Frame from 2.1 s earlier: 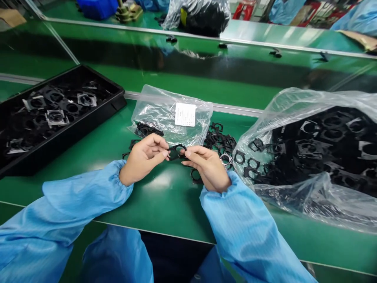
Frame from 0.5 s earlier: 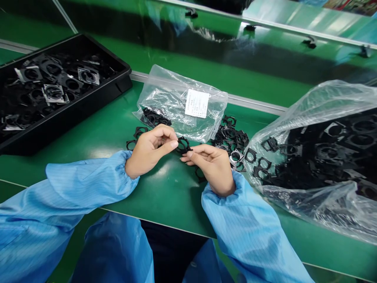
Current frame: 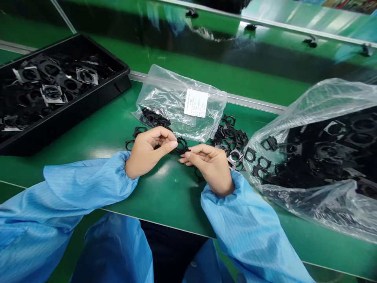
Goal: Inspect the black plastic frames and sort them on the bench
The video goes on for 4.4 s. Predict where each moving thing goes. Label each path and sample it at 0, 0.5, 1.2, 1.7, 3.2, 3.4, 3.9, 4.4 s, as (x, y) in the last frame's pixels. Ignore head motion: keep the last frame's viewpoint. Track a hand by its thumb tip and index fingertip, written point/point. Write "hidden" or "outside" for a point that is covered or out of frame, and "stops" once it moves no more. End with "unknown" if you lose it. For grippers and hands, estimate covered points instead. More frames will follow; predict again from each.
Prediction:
left hand: (182, 140)/(174, 142) (180, 143)/(176, 145) (181, 141)/(174, 143) (181, 142)/(175, 142) (179, 148)/(176, 150) (179, 148)/(178, 146) (179, 148)/(179, 151) (181, 152)/(178, 150)

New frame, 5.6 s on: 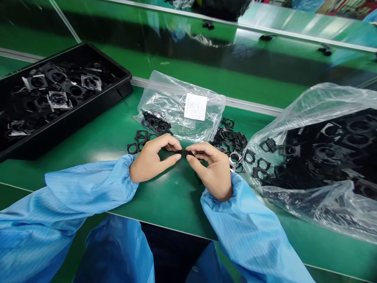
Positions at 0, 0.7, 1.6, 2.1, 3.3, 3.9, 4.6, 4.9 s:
left hand: (180, 153)/(180, 150) (182, 155)/(184, 154) (179, 152)/(178, 152) (181, 153)/(178, 152) (182, 156)/(180, 154) (182, 154)/(183, 151) (181, 145)/(175, 138) (181, 152)/(177, 148)
right hand: (186, 155)/(183, 151) (184, 155)/(181, 154) (182, 154)/(182, 151) (185, 152)/(180, 151) (183, 154)/(182, 154) (182, 155)/(183, 153) (191, 152)/(186, 142) (185, 153)/(182, 154)

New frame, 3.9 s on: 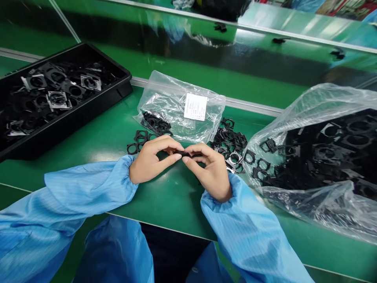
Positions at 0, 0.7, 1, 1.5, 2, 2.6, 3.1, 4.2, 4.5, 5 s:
left hand: (182, 154)/(183, 151) (181, 145)/(175, 138) (181, 152)/(177, 148) (184, 152)/(179, 152) (185, 151)/(180, 153) (185, 151)/(179, 154) (186, 150)/(181, 155) (185, 154)/(181, 151) stops
right hand: (182, 155)/(183, 154) (191, 152)/(186, 143) (185, 153)/(182, 155) (182, 154)/(182, 155) (181, 153)/(184, 158) (180, 151)/(189, 164) (182, 148)/(186, 161) (182, 154)/(185, 153) stops

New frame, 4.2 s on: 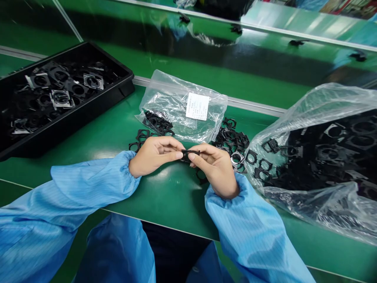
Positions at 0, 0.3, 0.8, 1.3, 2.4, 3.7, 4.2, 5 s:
left hand: (187, 154)/(183, 151) (186, 155)/(183, 151) (186, 153)/(182, 151) (186, 154)/(184, 150) (186, 156)/(185, 152) (188, 158)/(181, 160) (187, 155)/(182, 160) (184, 152)/(182, 150)

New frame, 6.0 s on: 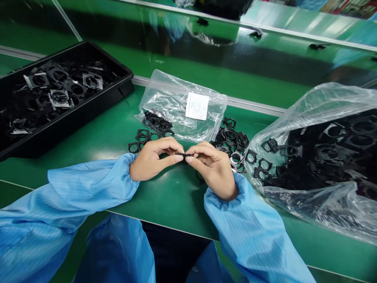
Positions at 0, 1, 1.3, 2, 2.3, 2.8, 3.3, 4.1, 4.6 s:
left hand: (185, 156)/(184, 155) (186, 150)/(179, 155) (187, 150)/(177, 155) (185, 150)/(180, 153) (185, 151)/(180, 153) (184, 149)/(178, 155) (181, 150)/(181, 148) (185, 151)/(181, 152) (186, 150)/(181, 151)

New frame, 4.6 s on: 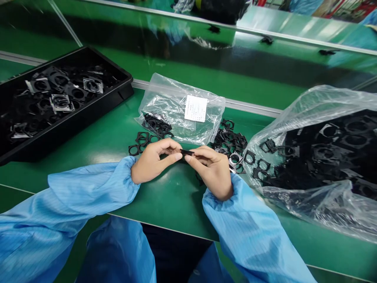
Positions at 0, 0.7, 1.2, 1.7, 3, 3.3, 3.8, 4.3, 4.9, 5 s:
left hand: (185, 152)/(180, 153) (184, 151)/(177, 150) (187, 153)/(180, 159) (186, 153)/(180, 154) (186, 158)/(181, 159) (186, 158)/(177, 161) (185, 154)/(179, 154) (186, 154)/(179, 153) (184, 152)/(180, 158) (184, 154)/(180, 159)
right hand: (183, 154)/(185, 156) (182, 156)/(180, 156) (184, 151)/(184, 160) (184, 153)/(187, 162) (186, 150)/(187, 164) (186, 150)/(187, 164) (188, 148)/(188, 162) (180, 153)/(184, 158) (185, 154)/(185, 161) (184, 155)/(184, 162)

